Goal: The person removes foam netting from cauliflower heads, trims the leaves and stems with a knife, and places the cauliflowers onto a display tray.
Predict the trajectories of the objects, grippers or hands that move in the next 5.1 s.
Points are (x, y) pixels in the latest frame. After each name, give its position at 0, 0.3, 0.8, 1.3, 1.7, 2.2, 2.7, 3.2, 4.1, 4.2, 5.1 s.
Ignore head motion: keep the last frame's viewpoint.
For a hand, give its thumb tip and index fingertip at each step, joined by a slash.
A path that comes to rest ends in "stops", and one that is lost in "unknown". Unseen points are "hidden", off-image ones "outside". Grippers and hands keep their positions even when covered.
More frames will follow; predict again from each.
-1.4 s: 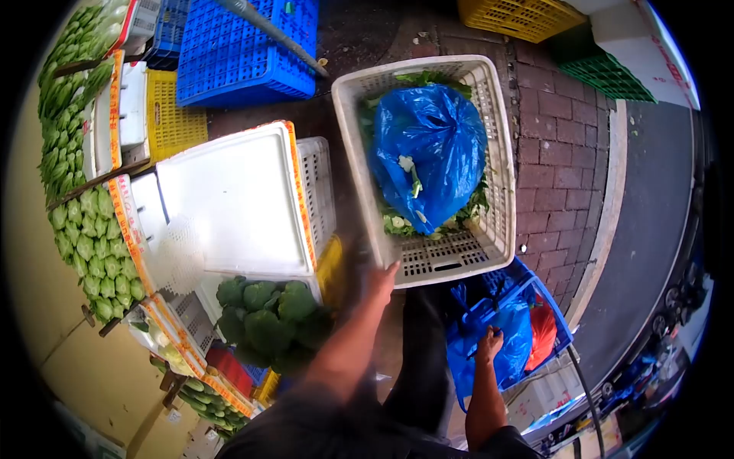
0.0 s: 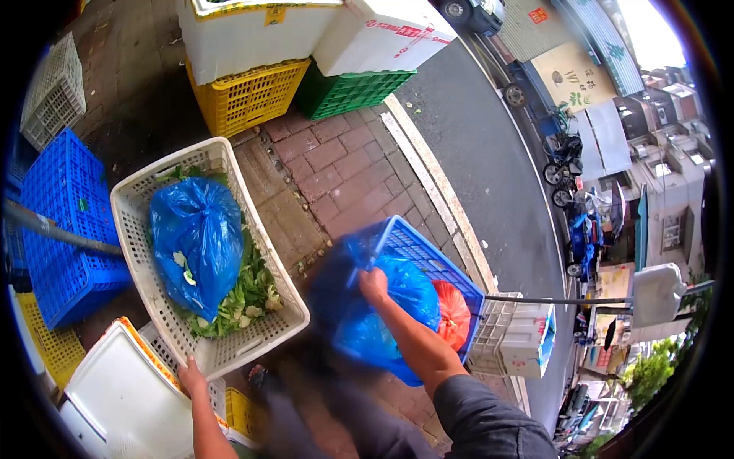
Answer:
blue-handled knife: hidden hidden (446, 347) (393, 267) (424, 262) (428, 279) (456, 306) (445, 304) (280, 367) (239, 377) (258, 333)
cauliflower in white foam netting: hidden hidden hidden (461, 256) (461, 256) (459, 250) (520, 259) (658, 292) hidden hidden hidden
open blue plastic bag: (388, 304) (383, 288) (386, 308) (383, 306) (391, 292) stops
left hand: (189, 355)/(192, 362) (195, 361)/(185, 362) (228, 400)/(229, 399) (351, 341)/(341, 336) (390, 295)/(379, 286) (400, 276)/(387, 276) (432, 322)/(420, 312) (396, 352)/(384, 353) (243, 398)/(203, 372) (245, 406)/(202, 379) (227, 419)/(208, 395)
right hand: (360, 271)/(366, 276) (349, 264)/(352, 263) (436, 346)/(433, 341) (400, 277)/(395, 272) (423, 270)/(424, 266) (423, 275)/(418, 277) (444, 312)/(434, 315) (425, 321)/(419, 324) (293, 373)/(289, 355) (263, 379)/(252, 362) (258, 339)/(263, 331)

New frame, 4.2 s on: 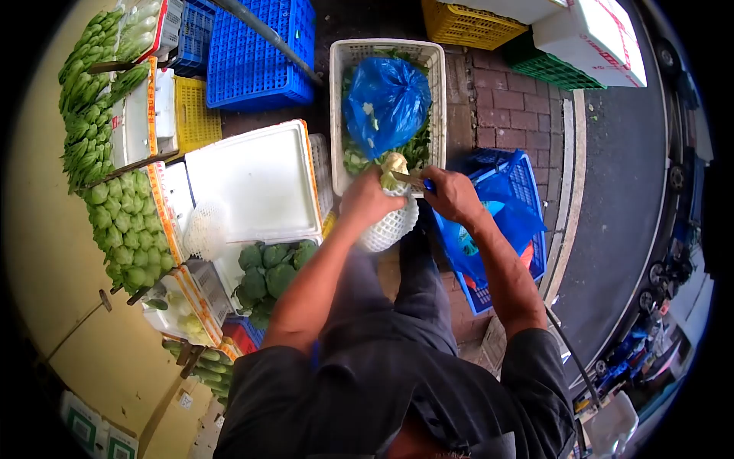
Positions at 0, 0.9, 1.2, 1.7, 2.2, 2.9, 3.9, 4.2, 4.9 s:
blue-handled knife: (415, 181) (420, 175) (436, 194) (388, 224) (421, 203) (417, 205) hidden hidden (385, 203)
cauliflower in white foam netting: (389, 207) (366, 212) (365, 202) (368, 194) (357, 196) (285, 214) (209, 187) (204, 190) (188, 192)
left hand: (403, 198)/(386, 173) (377, 203)/(369, 188) (354, 176)/(357, 182) (347, 172)/(352, 179) (328, 180)/(349, 177) (267, 201)/(278, 187) (189, 186)/(198, 190) (177, 193)/(192, 202) (193, 190)/(181, 194)
right hand: (427, 189)/(428, 178) (418, 178)/(422, 176) (423, 194)/(426, 194) (383, 230)/(394, 202) (419, 210)/(427, 201) (403, 208)/(412, 203) (383, 206)/(390, 207) (384, 205)/(390, 206) (376, 206)/(384, 204)

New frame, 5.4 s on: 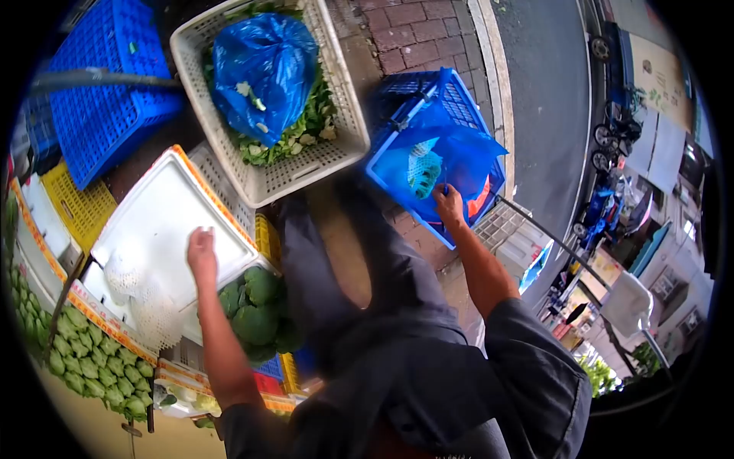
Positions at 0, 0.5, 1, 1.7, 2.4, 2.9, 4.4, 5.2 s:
blue-handled knife: (445, 189) (418, 139) (435, 136) (482, 151) (423, 180) (402, 146) (499, 189) (455, 239)
large cauliflower with green stalks: hidden hidden hidden (458, 150) (458, 150) (473, 148) (514, 168) outside
white foam net sleeve: hidden hidden hidden (458, 149) (458, 149) (475, 146) (516, 173) outside
left hand: (208, 232)/(200, 228) (319, 235)/(308, 232) (338, 240)/(328, 235) (347, 249)/(335, 243) (384, 232)/(372, 226) (371, 231)/(361, 226) (439, 162)/(435, 160) (313, 277)/(294, 209)
right hand: (435, 192)/(436, 189) (415, 144)/(430, 143) (433, 146)/(442, 148) (466, 156)/(467, 165) (417, 183)/(417, 180) (413, 156)/(415, 149) (478, 200)/(478, 186) (426, 256)/(433, 236)

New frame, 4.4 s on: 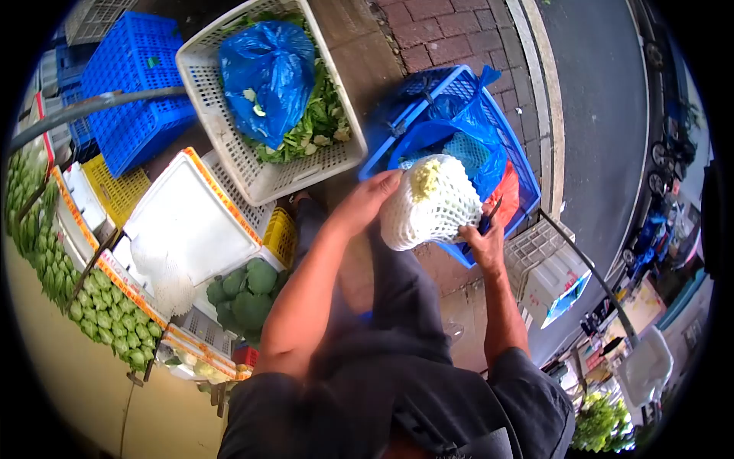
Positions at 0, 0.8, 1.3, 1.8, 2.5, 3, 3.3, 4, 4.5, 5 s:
blue-handled knife: (492, 213) (309, 286) (204, 293) (331, 225) (211, 279) (203, 370) (212, 355) (268, 347) (289, 310) (333, 249)
large cauliflower with green stalks: (430, 201) (103, 431) (113, 431) (142, 448) (134, 449) outside (130, 439) (143, 403) outside outside
white foam net sleeve: (434, 209) (181, 329) (180, 316) (243, 302) (220, 302) (184, 250) (190, 263) (229, 240) (223, 178) (291, 122)
left hand: (397, 178)/(405, 174) (184, 285)/(188, 230) (162, 278)/(177, 246) (145, 312)/(147, 270) (140, 324)/(140, 290) (135, 304)/(135, 275) (129, 326)/(129, 290) (130, 305)/(133, 283) (137, 357)/(124, 325) (135, 366)/(136, 353)
right hand: (462, 225)/(467, 207) (281, 294)/(293, 275) (181, 287)/(187, 279) (301, 248)/(313, 216) (219, 304)/(200, 270) (215, 361)/(151, 362) (222, 347)/(175, 350) (268, 350)/(267, 343) (208, 309)/(214, 248) (255, 208)/(275, 221)

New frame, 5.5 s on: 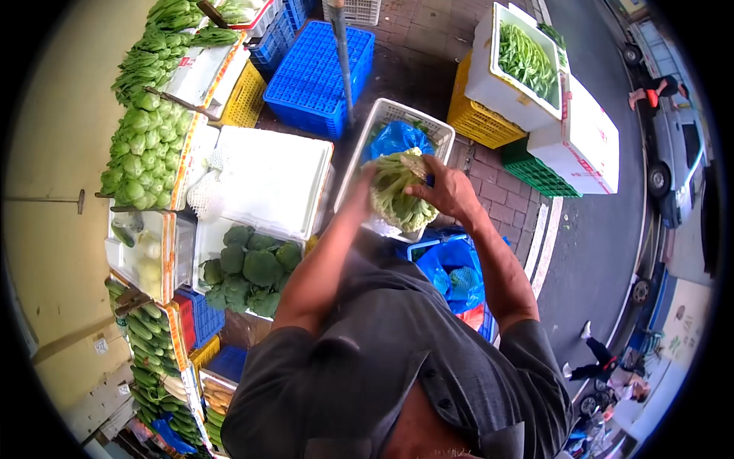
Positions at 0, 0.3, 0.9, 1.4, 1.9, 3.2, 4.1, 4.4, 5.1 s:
blue-handled knife: (422, 174) (457, 177) (494, 200) hidden hidden (420, 257) (411, 250) (418, 244) (433, 210)
large cauliflower with green stalks: (403, 190) (417, 181) (458, 199) (416, 237) (399, 263) (396, 262) (392, 260) (396, 254) (389, 226)
white foam net sleeve: (381, 225) (381, 209) (393, 194) (386, 204) (379, 214) stops
left hand: (372, 162)/(392, 165) (381, 159)/(391, 163) (398, 148)/(391, 148) (422, 242)/(417, 213) (396, 268)/(392, 237) (399, 263)/(386, 247) (396, 263)/(388, 242) (396, 255)/(390, 227) (389, 223)/(378, 206)
right hand: (414, 187)/(428, 157) (443, 176)/(445, 168) (487, 205)/(474, 204) (431, 216)/(426, 218) (413, 234)/(411, 241) (425, 266)/(428, 261) (413, 253)/(413, 249) (420, 248)/(420, 243) (426, 211)/(428, 209)

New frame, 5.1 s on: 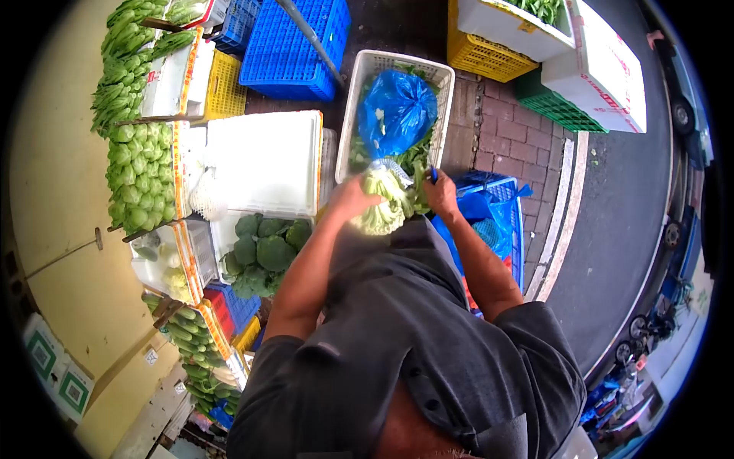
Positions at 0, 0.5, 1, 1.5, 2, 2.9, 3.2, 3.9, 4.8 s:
blue-handled knife: (434, 173) (426, 200) (435, 166) (329, 201) (350, 193) (305, 204) (305, 205) (376, 199) (408, 217)
large cauliflower with green stalks: (383, 201) (387, 181) (388, 175) (299, 199) (291, 195) (287, 192) (288, 190) (290, 194) (293, 198)
left hand: (381, 199)/(369, 179) (374, 170)/(375, 168) (370, 172)/(364, 162) (289, 201)/(290, 200) (276, 190)/(278, 197) (280, 183)/(278, 189) (280, 183)/(278, 188) (281, 192)/(280, 191) (279, 197)/(275, 196)
right hand: (424, 176)/(429, 172) (425, 170)/(417, 176) (426, 162)/(420, 172) (311, 174)/(317, 189) (336, 185)/(343, 192) (304, 208)/(315, 213) (303, 209)/(313, 213) (371, 202)/(378, 209) (398, 216)/(401, 220)

